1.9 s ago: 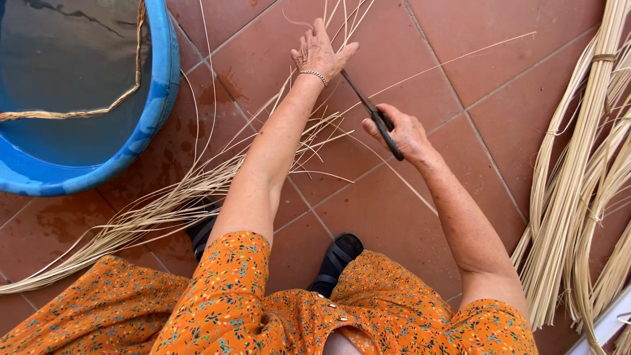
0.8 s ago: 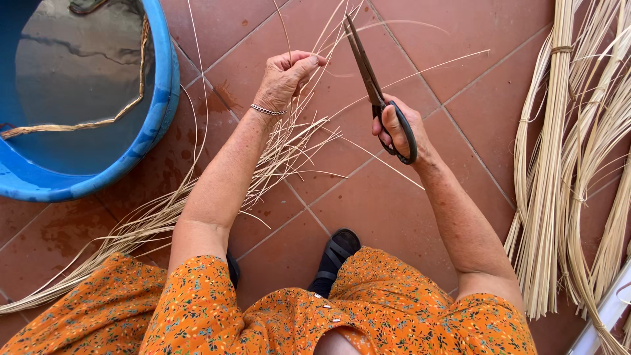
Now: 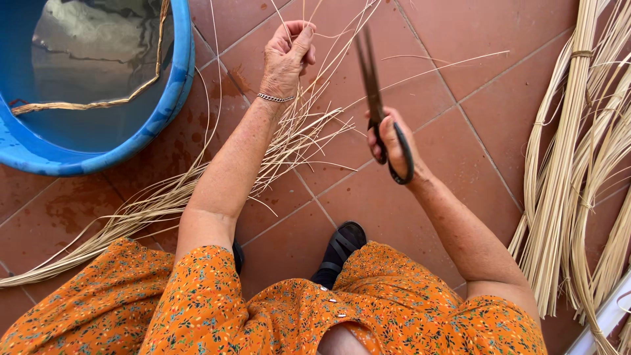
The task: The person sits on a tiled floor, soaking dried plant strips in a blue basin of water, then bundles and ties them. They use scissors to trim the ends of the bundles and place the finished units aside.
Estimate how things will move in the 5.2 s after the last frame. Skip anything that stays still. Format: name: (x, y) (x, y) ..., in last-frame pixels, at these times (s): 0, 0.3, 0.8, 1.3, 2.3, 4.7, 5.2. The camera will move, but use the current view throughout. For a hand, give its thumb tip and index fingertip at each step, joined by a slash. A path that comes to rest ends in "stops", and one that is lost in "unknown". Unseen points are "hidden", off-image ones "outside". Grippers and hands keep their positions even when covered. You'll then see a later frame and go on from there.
black-handled scissors: (377, 110) (354, 113) (402, 85) (427, 75) (467, 138) (438, 114) (454, 134)
left hand: (309, 29)/(312, 31) (316, 40)/(318, 40) (319, 53)/(316, 56) (326, 71)/(323, 72) (374, 99)/(372, 96) unknown
right hand: (386, 117)/(368, 115) (363, 113)/(345, 122) (409, 90)/(387, 85) (440, 69)/(411, 72) (488, 119)/(453, 127) (443, 77)/(433, 107) (463, 132)/(446, 126)

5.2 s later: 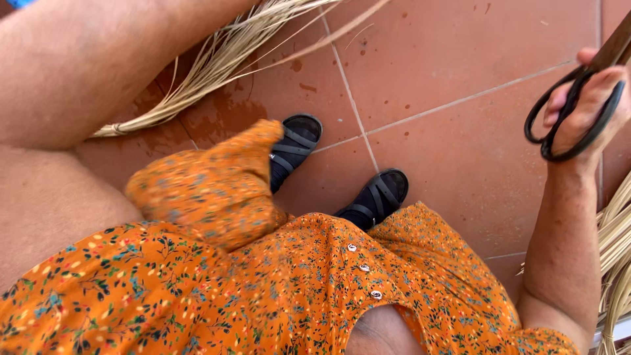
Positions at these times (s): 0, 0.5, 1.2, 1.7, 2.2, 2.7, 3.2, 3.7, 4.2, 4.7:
black-handled scissors: (587, 89) (505, 122) (371, 86) (368, 98) (406, 121) (375, 161) (384, 139) (383, 87) (398, 123) (388, 115)
left hand: (307, 38)/(311, 21) (299, 40)/(297, 23) (287, 40)/(295, 29) (288, 27)/(287, 26) (346, 36)/(343, 26) (336, 98)/(336, 96) (328, 54)/(327, 58) (332, 78)/(331, 79) (321, 41)/(320, 44) (343, 49)/(336, 15)
right hand: (606, 91)/(576, 73) (497, 132)/(490, 122) (363, 84)/(365, 98) (360, 98)/(360, 105) (406, 127)/(395, 119) (375, 166)/(365, 159) (371, 155)/(378, 137) (343, 88)/(372, 72) (370, 127)/(387, 118) (380, 117)/(380, 111)

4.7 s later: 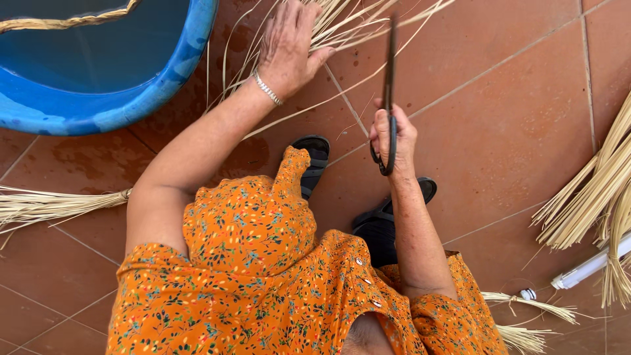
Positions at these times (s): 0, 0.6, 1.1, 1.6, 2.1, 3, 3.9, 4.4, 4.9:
black-handled scissors: (387, 106) (377, 111) (354, 93) (346, 100) (346, 89) (359, 104) (391, 85) (392, 96) (455, 116)
loose frayed bundle of strips: (245, 84) (261, 91) (266, 88) (273, 81) (311, 27) (272, 69) (258, 91) (258, 91) (274, 73)
left hand: (329, 50)/(315, 17) (305, 6)/(305, 11) (306, 19)/(305, 22) (308, 16)/(305, 18) (309, 21)/(306, 21) outside (332, 91)/(335, 71) unknown
right hand: (381, 111)/(377, 103) (374, 111)/(364, 115) (378, 94)/(337, 90) (367, 104)/(329, 100) (361, 89)/(327, 94) (375, 100)/(345, 104) (400, 79)/(374, 84) (408, 103)/(376, 98) (463, 132)/(438, 96)

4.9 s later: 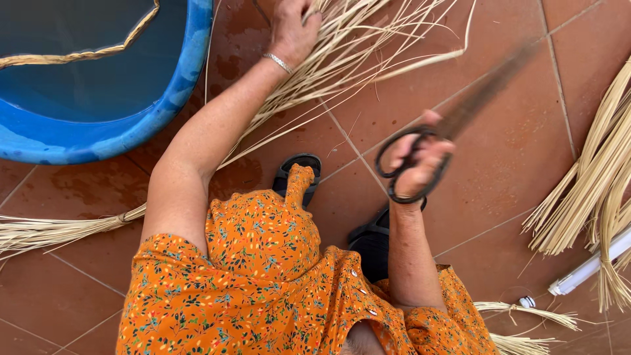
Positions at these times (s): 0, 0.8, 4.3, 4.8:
black-handled scissors: (442, 133) (381, 108) (348, 114) (375, 110)
loose frayed bundle of strips: (276, 99) (206, 116) stops
left hand: (321, 7)/(317, 4) (328, 28)/(323, 44) unknown
right hand: (449, 147)/(425, 115) (396, 108)/(366, 107) (354, 117)/(338, 111) (379, 110)/(360, 105)

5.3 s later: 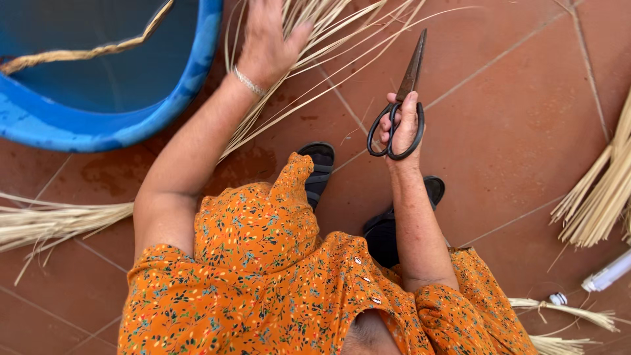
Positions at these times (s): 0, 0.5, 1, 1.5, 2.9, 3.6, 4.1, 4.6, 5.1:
black-handled scissors: (403, 101) (405, 60) (445, 58) (418, 84) stops
loose frayed bundle of strips: (246, 123) (247, 121) (263, 92) (303, 63) outside outside hidden hidden hidden
straight tied bundle of strips: (606, 192) (606, 192) (606, 192) (606, 192) (606, 192) (606, 192) (606, 192) outside outside
left hand: (299, 41)/(283, 1) (256, 132)/(236, 105) (293, 75)/(278, 49) (324, 56)/(326, 22) outside outside (17, 17)/(6, 2) unknown
right hand: (416, 95)/(391, 97) (420, 49)/(393, 60) (425, 60)/(453, 48) (389, 23)/outside outside outside (489, 115)/(500, 104) (622, 103)/outside outside

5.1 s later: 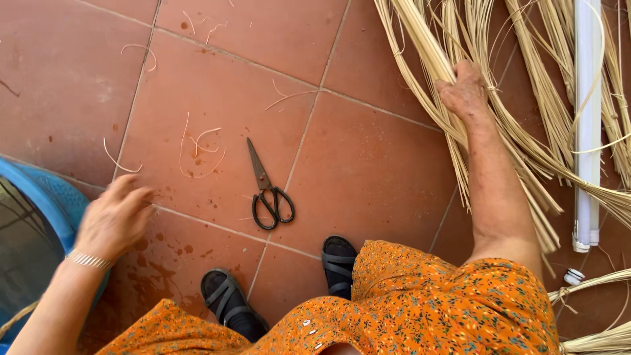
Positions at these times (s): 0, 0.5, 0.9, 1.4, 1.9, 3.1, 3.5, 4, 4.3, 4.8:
straight tied bundle of strips: (454, 89) (343, 151) (301, 104) (276, 42) (212, 14) (178, 126) (168, 81) (196, 66) (186, 63) outside
left hand: (154, 207)/(153, 189) (331, 162)/(362, 154) (388, 189)/(375, 174) (375, 205)/(363, 186) (317, 167)/(315, 162) (220, 132)/(201, 126) (246, 170)/(232, 165) (303, 220)/(295, 215) (297, 214)/(293, 217) (153, 57)/(117, 40)
right hand: (436, 86)/(448, 75) (343, 127)/(352, 118) (330, 127)/(340, 117) (314, 86)/(320, 93) outside (116, 124)/(145, 127) (86, 88)/(107, 93) (179, 118)/(194, 121) (158, 107)/(171, 104) (171, 71)/(160, 55)

